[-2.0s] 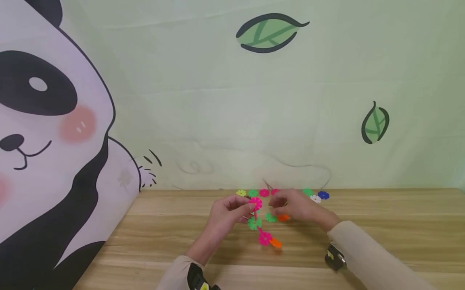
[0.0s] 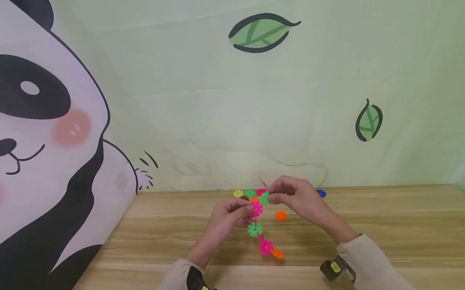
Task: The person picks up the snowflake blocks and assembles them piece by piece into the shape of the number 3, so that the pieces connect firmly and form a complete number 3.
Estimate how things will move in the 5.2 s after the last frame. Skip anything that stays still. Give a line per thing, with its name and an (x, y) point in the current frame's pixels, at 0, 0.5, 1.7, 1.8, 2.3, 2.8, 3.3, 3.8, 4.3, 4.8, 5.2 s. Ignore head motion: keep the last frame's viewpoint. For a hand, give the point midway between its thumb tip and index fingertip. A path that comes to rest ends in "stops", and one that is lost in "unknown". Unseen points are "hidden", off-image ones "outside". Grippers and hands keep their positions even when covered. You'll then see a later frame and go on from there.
multicolored snowflake block chain: (255, 230) (254, 230) (266, 234) (266, 234) (260, 232) (259, 230) (258, 230) (260, 231) stops
green snowflake block: (264, 199) (262, 201) (260, 204) (260, 204) (254, 203) (251, 203) (251, 203) (253, 204) (255, 204) stops
right hand: (264, 193) (261, 197) (257, 197) (257, 198) (262, 193) (266, 181) (267, 189) (267, 194) (268, 192) (267, 189) (263, 190)

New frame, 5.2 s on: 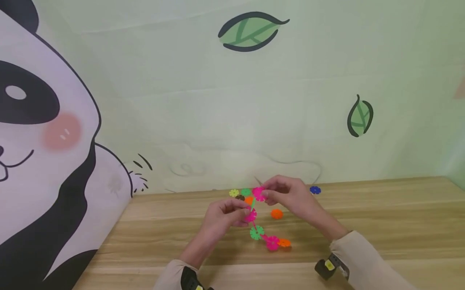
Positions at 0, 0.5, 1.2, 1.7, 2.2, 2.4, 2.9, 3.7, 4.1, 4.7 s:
green snowflake block: (254, 205) (254, 206) (255, 207) (253, 209) (250, 213) (250, 213) (247, 212) stops
pink snowflake block: (260, 194) (259, 195) (258, 197) (255, 197) (251, 202) stops
orange snowflake block: (277, 213) (277, 213) (277, 213) (277, 213) (277, 213) (277, 213) (277, 213) (275, 214) (275, 213) (262, 197)
right hand: (258, 188) (256, 190) (254, 191) (254, 193) (250, 197) (251, 196) (261, 189) (268, 210) (268, 206) (260, 193)

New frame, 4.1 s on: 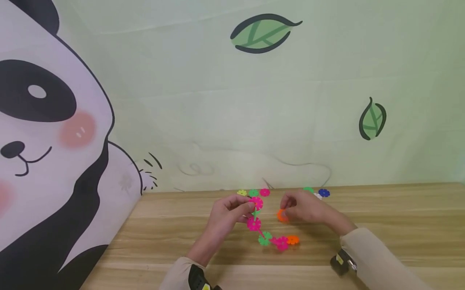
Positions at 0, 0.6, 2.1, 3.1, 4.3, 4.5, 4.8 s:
multicolored snowflake block chain: (264, 238) (263, 240) (264, 244) (272, 243) (258, 238) stops
green snowflake block: (255, 213) (255, 215) (256, 218) (259, 223) (246, 219) stops
pink snowflake block: (256, 203) (257, 204) (259, 207) (259, 213) (247, 209) stops
orange snowflake block: (283, 215) (271, 198) (268, 201) (264, 204) (250, 201) stops
right hand: (276, 207) (268, 194) (264, 197) (260, 198) (262, 185) (261, 189) (261, 193)

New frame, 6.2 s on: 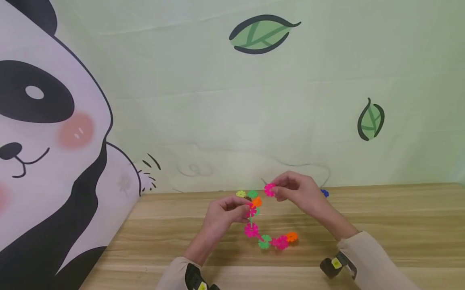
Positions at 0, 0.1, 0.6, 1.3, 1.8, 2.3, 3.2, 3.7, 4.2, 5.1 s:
green snowflake block: (251, 221) (252, 221) (251, 221) (250, 221) (249, 222) (253, 226) (252, 231) stops
pink snowflake block: (252, 211) (252, 211) (253, 211) (253, 211) (252, 212) (251, 216) (248, 221) stops
orange snowflake block: (254, 204) (254, 204) (255, 204) (255, 204) (256, 204) (256, 207) (251, 213) (245, 211) stops
pink snowflake block: (270, 190) (270, 189) (267, 192) (265, 194) (264, 196) (261, 198) (256, 204) (249, 202) stops
right hand: (267, 185) (266, 185) (264, 187) (262, 190) (260, 191) (259, 192) (258, 191) (270, 177) (279, 186) (278, 190)

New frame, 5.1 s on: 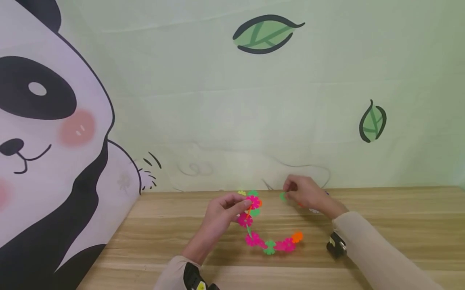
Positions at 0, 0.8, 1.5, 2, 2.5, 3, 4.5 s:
green snowflake block: (283, 197) (266, 192) (263, 196) (263, 195) (264, 195) (265, 194) (258, 200)
right hand: (279, 190) (264, 189) (262, 192) (262, 191) (262, 192) (264, 189) (269, 185)

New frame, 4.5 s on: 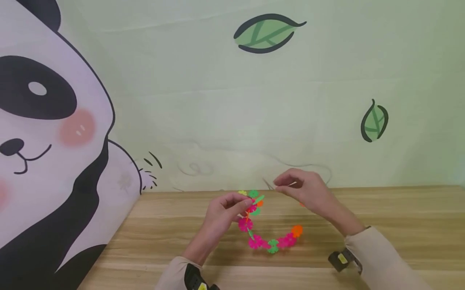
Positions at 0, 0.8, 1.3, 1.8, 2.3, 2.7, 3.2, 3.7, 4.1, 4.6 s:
white snowflake block: hidden (315, 199) (314, 198) (282, 189) (273, 194) stops
right hand: (270, 185) (307, 195) (306, 193) (279, 185) (270, 189) unknown

